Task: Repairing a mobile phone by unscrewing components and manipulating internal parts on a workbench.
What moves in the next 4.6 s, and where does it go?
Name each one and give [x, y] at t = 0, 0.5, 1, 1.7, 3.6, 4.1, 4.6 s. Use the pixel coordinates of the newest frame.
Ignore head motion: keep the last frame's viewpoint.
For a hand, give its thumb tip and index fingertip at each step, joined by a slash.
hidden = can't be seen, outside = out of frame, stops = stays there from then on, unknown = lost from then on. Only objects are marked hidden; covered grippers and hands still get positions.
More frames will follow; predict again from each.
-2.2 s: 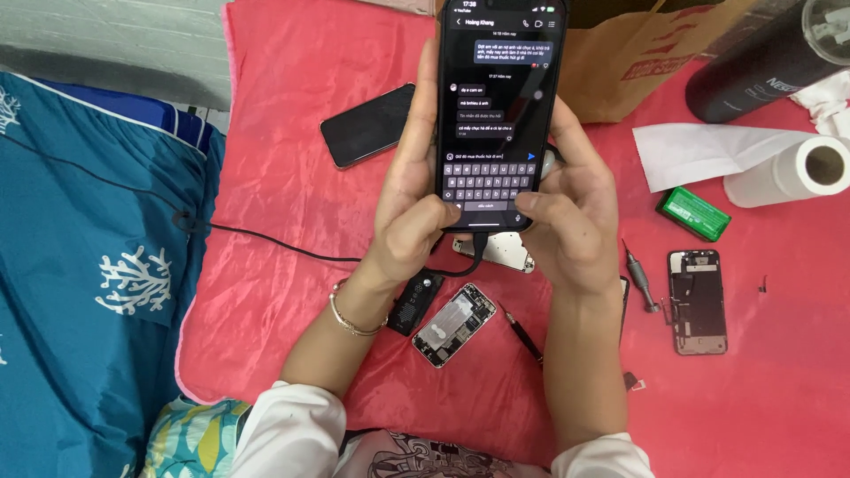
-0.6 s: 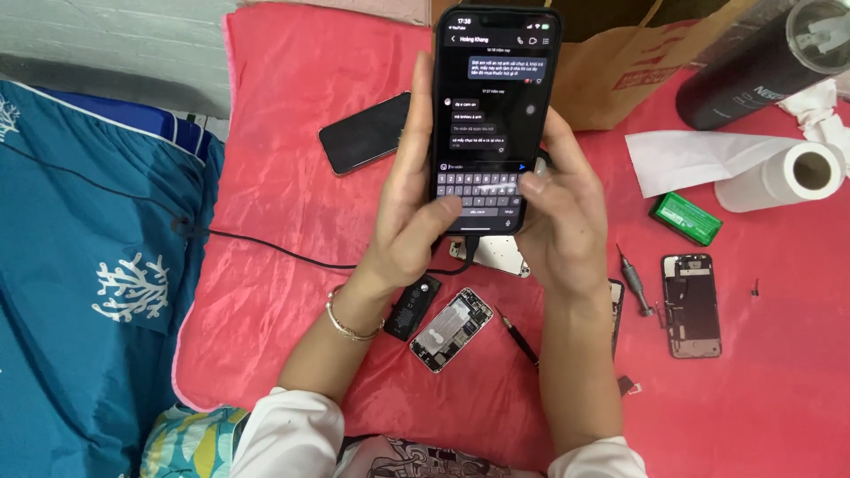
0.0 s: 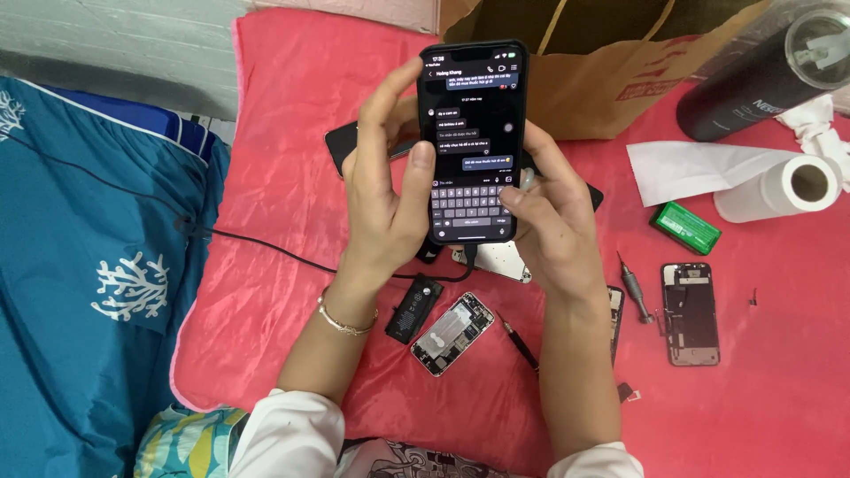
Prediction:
black smartphone with lit screen: [473, 142] [475, 134] [473, 129] [449, 134] hidden hidden hidden
left hand: [424, 141]/[416, 70] [419, 137]/[394, 50] [353, 102]/[313, 35] [430, 127]/[438, 63] unknown
right hand: [504, 185]/[499, 118] [476, 212]/[505, 109] [494, 220]/[501, 110] [466, 204]/[473, 113] unknown

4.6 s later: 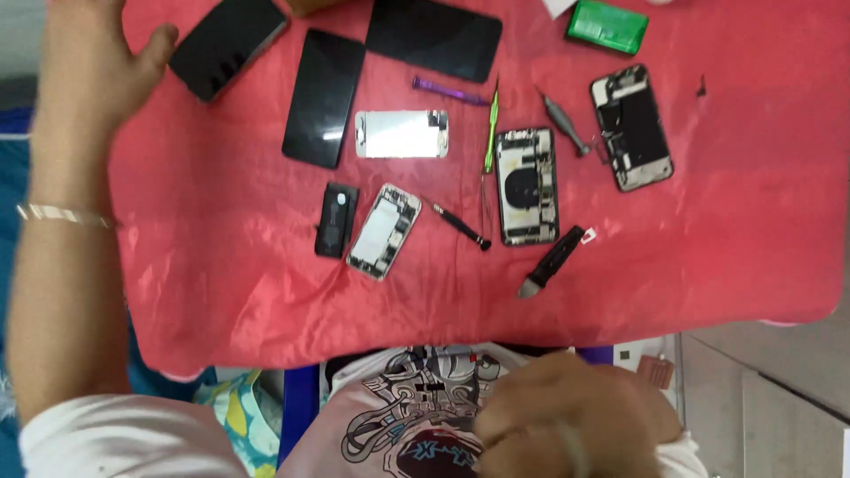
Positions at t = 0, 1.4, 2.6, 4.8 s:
small opened silver phone chassis: [384, 231] [403, 222] [412, 213] [418, 209]
right hand: outside [462, 262]/[456, 252] [424, 217]/[406, 193] [463, 234]/[468, 199]

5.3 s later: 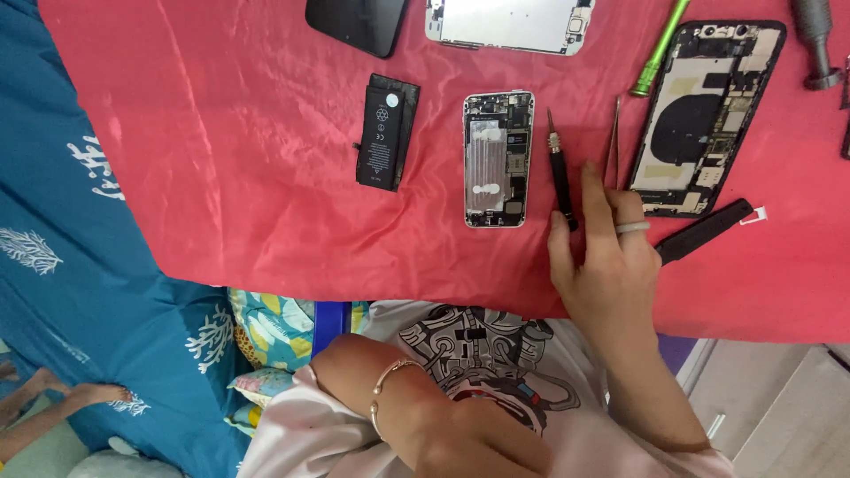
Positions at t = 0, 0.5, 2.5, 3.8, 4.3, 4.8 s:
left hand: [526, 476]/[487, 469] outside outside outside outside outside
right hand: [562, 214]/[587, 169] [561, 215]/[588, 175] [686, 205]/[770, 172] [706, 276]/[819, 240] [693, 414]/[803, 418] [689, 477]/outside

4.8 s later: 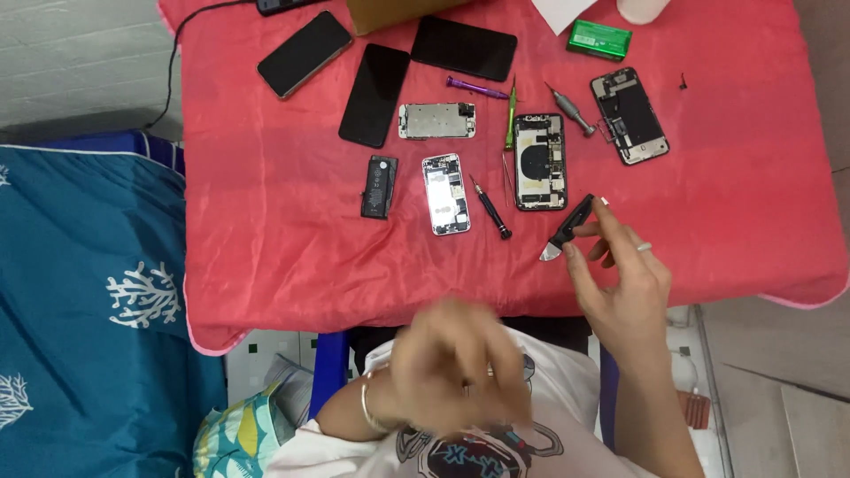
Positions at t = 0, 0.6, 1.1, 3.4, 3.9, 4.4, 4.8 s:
black precision screwdriver: [490, 208] [490, 208] [490, 208] [490, 208] [490, 208] [488, 207] [480, 223]
left hand: [497, 429]/[472, 399] [454, 342]/[435, 326] [420, 323]/[436, 322] [491, 257]/[486, 251] [475, 188]/[461, 194] [540, 270]/[528, 273] [544, 279]/[525, 285]
right hand: [569, 246]/[593, 199] [560, 260]/[567, 233] [530, 309]/[529, 283] unknown

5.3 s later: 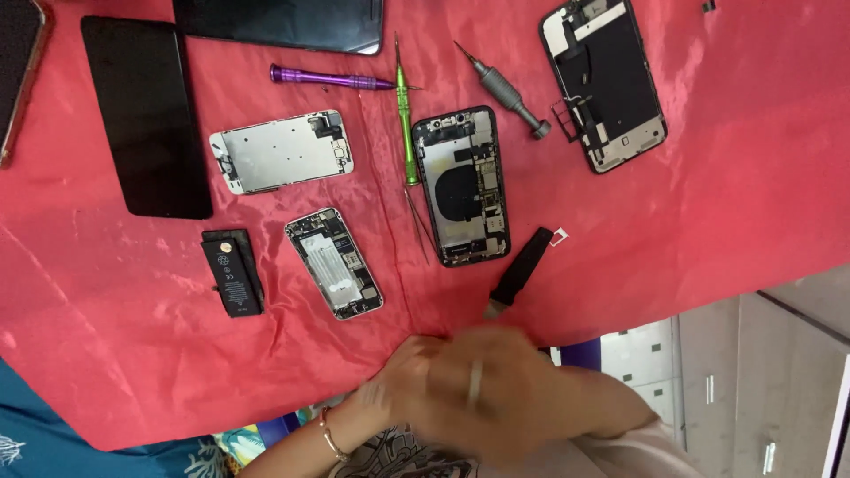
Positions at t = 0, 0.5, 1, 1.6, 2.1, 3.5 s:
black precision screwdriver: [407, 293] [415, 315] [425, 338] [425, 314] [580, 254] [557, 264]
left hand: [463, 381]/[450, 386] [474, 378]/[457, 388] [365, 392]/[342, 406] [337, 322]/[301, 290] [366, 299]/[337, 268] [377, 295]/[341, 255]
right hand: [415, 413]/[404, 363] [433, 446]/[422, 411] [420, 342]/[408, 325] [412, 313]/[398, 302] [562, 243]/[564, 235] [535, 261]/[537, 246]

